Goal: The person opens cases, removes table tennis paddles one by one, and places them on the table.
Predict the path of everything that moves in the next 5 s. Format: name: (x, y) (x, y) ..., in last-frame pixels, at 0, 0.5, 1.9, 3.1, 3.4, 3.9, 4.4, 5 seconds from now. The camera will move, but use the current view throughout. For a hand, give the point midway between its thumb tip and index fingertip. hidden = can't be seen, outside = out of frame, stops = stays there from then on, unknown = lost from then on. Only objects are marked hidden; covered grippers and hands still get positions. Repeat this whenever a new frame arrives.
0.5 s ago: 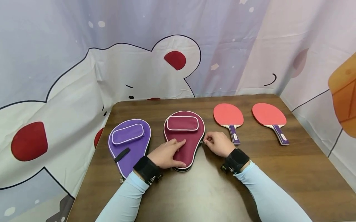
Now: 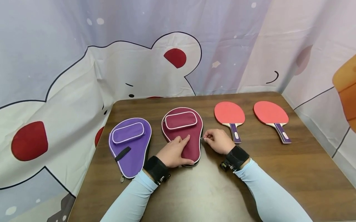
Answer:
left hand: (193, 150) (190, 149) (188, 146) (189, 143) (189, 142) (188, 143) (188, 145) (185, 143)
right hand: (206, 141) (206, 140) (208, 150) (205, 157) (205, 158) (200, 158) (196, 158) (203, 140)

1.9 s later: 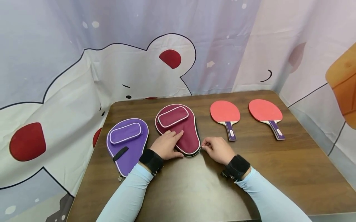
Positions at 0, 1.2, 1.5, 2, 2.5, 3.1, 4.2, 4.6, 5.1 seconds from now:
maroon paddle case: (178, 128) (175, 128) (175, 128) (175, 128) (174, 129) (176, 128) (164, 143) stops
left hand: (185, 144) (185, 141) (185, 141) (184, 141) (184, 144) (181, 142) (135, 115) (141, 114) (144, 113)
right hand: (204, 148) (201, 155) (201, 156) (196, 156) (192, 156) (199, 138) (185, 145) (187, 144) (187, 143)

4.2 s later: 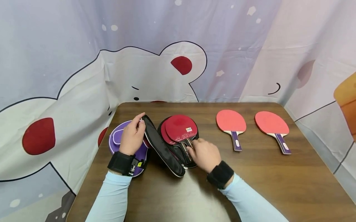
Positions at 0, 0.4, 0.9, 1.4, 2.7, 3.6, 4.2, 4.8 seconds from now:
dark red paddle with white sticker: (182, 131) (182, 131) (183, 130) (193, 130) (249, 136) (265, 148) stops
left hand: (144, 117) (149, 116) (152, 116) stops
right hand: (190, 151) (192, 150) (193, 148) (204, 149) (260, 159) (276, 174) (274, 171) (264, 162)

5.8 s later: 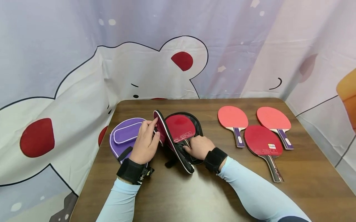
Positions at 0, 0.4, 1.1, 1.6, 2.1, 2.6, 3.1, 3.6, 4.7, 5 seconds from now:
dark red paddle: (181, 131) (181, 132) (197, 130) (213, 132) (221, 138) (222, 142) stops
left hand: (159, 125) (160, 131) (159, 133) (158, 132) (156, 132) stops
right hand: (190, 149) (190, 149) (207, 150) (223, 155) (230, 161) (232, 165) (232, 165) (231, 164) (230, 167) (228, 167)

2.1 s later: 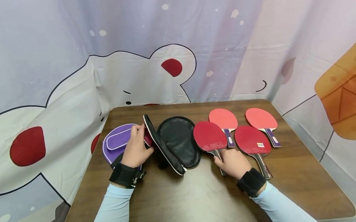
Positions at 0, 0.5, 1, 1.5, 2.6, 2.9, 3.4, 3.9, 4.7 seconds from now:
left hand: (149, 136) (146, 137) (146, 138) (146, 138) (146, 137) (147, 136) (150, 134) (160, 130) (174, 147)
right hand: (221, 160) (223, 164) (223, 165) (223, 163) (221, 167) (219, 167) (216, 157) (177, 158) (189, 153)

